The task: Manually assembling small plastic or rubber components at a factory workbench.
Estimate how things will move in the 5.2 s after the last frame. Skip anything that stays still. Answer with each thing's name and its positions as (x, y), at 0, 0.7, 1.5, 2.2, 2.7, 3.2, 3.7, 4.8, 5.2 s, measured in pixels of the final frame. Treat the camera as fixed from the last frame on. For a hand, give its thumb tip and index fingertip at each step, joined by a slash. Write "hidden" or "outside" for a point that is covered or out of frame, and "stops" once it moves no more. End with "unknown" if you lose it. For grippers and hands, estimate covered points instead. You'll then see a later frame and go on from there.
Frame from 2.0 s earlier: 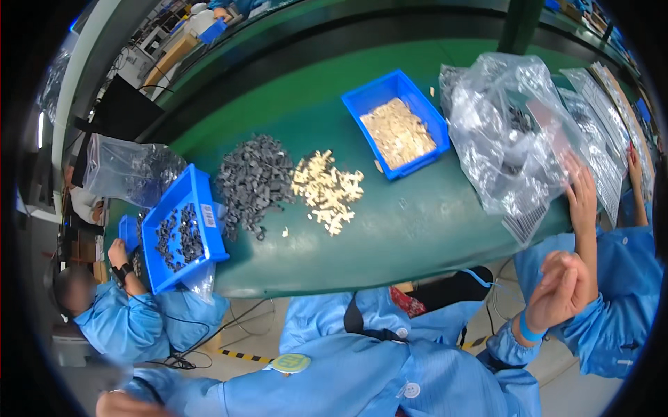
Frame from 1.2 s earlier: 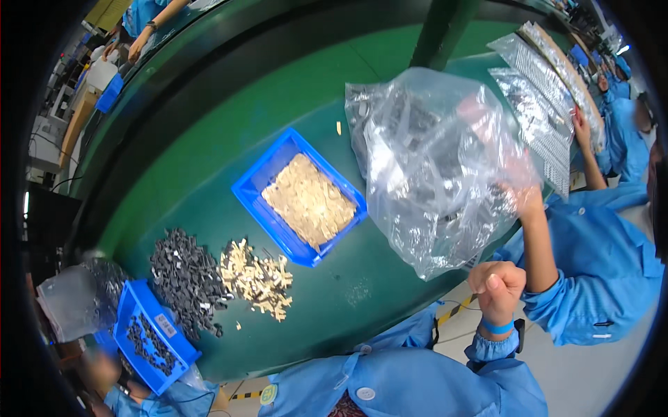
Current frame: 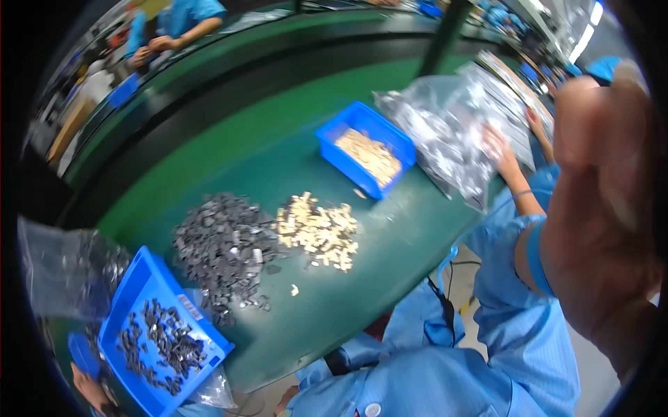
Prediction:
small black adhesive piece with tan backing: hidden hidden hidden hidden (347, 252) (328, 251) (332, 251) (330, 262) (344, 263)
left hand: (304, 394)/(303, 391) (324, 395)/(317, 385) (358, 300)/(339, 268) (326, 301)/(332, 283) (325, 309)/(330, 294) (333, 268)/(326, 251) (331, 266)/(332, 257) (336, 277)/(336, 272) (338, 274)/(341, 267)

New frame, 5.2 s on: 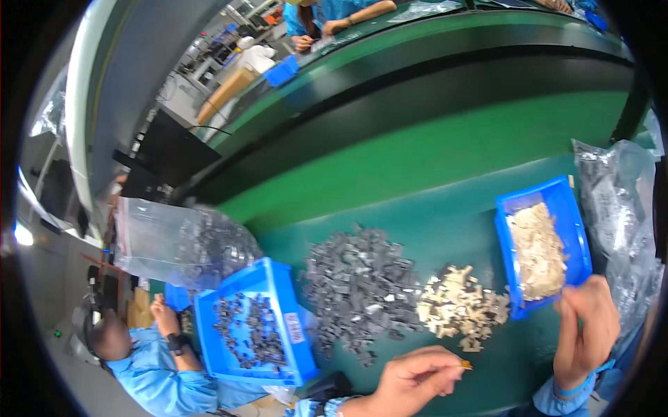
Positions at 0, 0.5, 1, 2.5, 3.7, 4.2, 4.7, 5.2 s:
small black adhesive piece with tan backing: (466, 365) (446, 348) (441, 371) (435, 373) (436, 398) (417, 409) (419, 363) (419, 389)
small dark grey plastic part: hidden hidden hidden hidden hidden hidden (363, 347) (395, 396)
left hand: (452, 374)/(460, 368) (435, 357)/(447, 355) (433, 377)/(446, 371) (428, 381)/(431, 372) (417, 406)/(424, 411) (410, 411)/(407, 411) (370, 364)/(365, 354) (379, 391)/(388, 382)
right hand: (556, 305)/(560, 299) (517, 321)/(522, 312) (447, 376)/(447, 367) (443, 380)/(444, 376) (466, 390)/(470, 383) (424, 407)/(432, 399) (427, 367)/(432, 361) (400, 412)/(412, 396)

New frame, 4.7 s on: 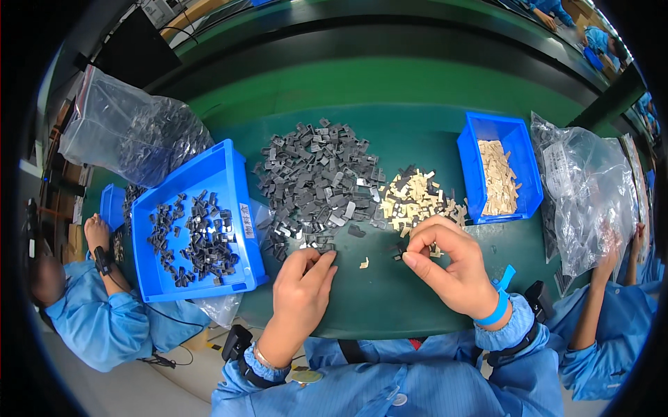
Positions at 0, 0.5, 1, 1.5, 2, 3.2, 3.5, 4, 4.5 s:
small black adhesive piece with tan backing: (400, 253) (413, 272) (413, 288) (428, 275) (413, 273) (408, 277) (408, 277) (406, 279) (406, 289)
small dark grey plastic part: (327, 249) (380, 288) (402, 292) (402, 286) (398, 284) (398, 285) (398, 285) (398, 286) (402, 292)
left hand: (331, 271)/(329, 256) (362, 281)/(371, 271) (383, 290)/(397, 278) (393, 297)/(398, 276) (398, 296)/(399, 271) (397, 297)/(400, 273) (399, 296)/(401, 271) (396, 298)/(399, 276) (397, 305)/(405, 279)
right hand: (410, 258)/(413, 253) (388, 308)/(411, 273) (412, 299)/(426, 279) (424, 288)/(430, 277) (416, 284)/(421, 282) (410, 289)/(418, 286) (410, 288)/(417, 284) (406, 287)/(418, 276) (418, 285)/(413, 288)

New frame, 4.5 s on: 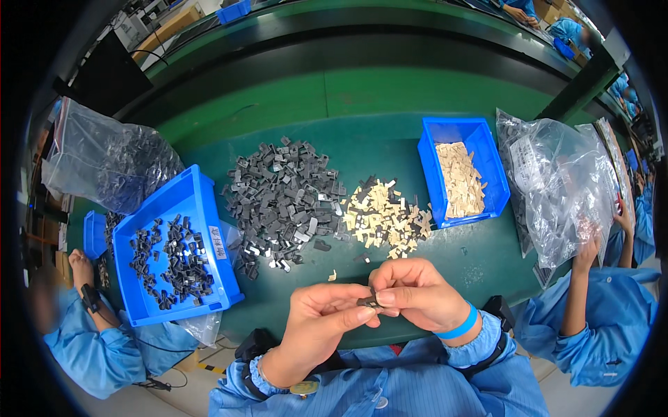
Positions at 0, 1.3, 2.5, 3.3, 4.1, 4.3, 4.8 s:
small black adhesive piece with tan backing: (373, 299) (150, 278) hidden hidden hidden hidden hidden
small dark grey plastic part: (368, 302) (150, 278) hidden hidden hidden hidden hidden
small black adhesive piece with tan backing: hidden (380, 234) (359, 261) (371, 284) (365, 285) stops
left hand: (365, 315)/(371, 290) (155, 288)/(138, 262) (360, 268)/(368, 252) (369, 294)/(372, 286) (358, 289)/(367, 290) (362, 292)/(365, 277) (356, 292)/(358, 277)
right hand: (384, 295)/(380, 298) (396, 253)/(391, 239) (371, 272)/(376, 266) (385, 291)/(384, 278) (380, 288)/(373, 283) (378, 291)/(372, 286) (373, 289)/(362, 284)

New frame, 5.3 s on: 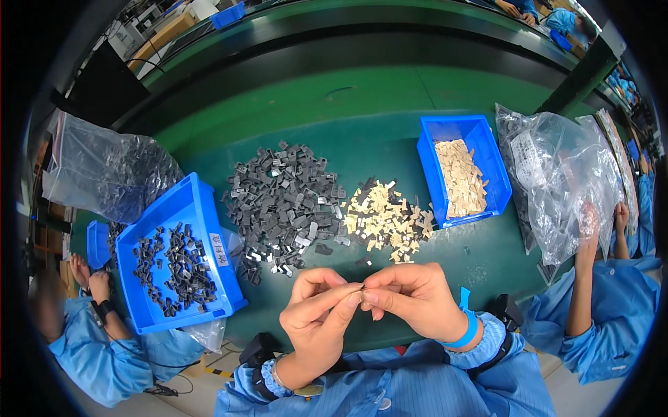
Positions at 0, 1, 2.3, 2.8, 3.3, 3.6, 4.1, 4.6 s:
small black adhesive piece with tan backing: (362, 292) (348, 298) (372, 259) (380, 277) (373, 279) (372, 278) (372, 280) (369, 288)
left hand: (358, 296)/(356, 283) (338, 303)/(335, 294) (331, 258)/(312, 249) (354, 292)/(353, 264) (356, 300)/(361, 279) (354, 300)/(357, 280) (357, 302)/(361, 281) (354, 306)/(359, 287)
right hand: (371, 295)/(361, 290) (494, 175)/(496, 171) (385, 260)/(387, 254) (380, 289)/(385, 278) (377, 291)/(379, 286) (375, 290)/(380, 285) (373, 294)/(379, 288) (373, 288)/(380, 280)

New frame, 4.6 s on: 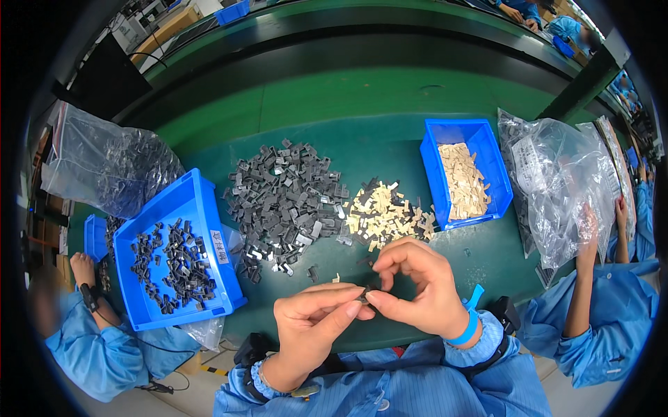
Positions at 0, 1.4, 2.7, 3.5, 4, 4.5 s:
small black adhesive piece with tan backing: (371, 288) (376, 301) hidden hidden hidden hidden
small dark grey plastic part: (364, 295) (375, 304) hidden hidden hidden hidden
small black adhesive piece with tan backing: hidden hidden (369, 249) (369, 270) (375, 280) (372, 285)
left hand: (356, 305)/(361, 287) (354, 311)/(371, 299) (352, 276)/(350, 249) (358, 273)/(363, 277) (369, 289)/(379, 284) (367, 291)/(374, 287)
right hand: (375, 288)/(382, 280) (370, 310)/(387, 297) (377, 256)/(381, 244) (391, 269)/(390, 257) (385, 281)/(385, 270) (379, 286)/(379, 278)

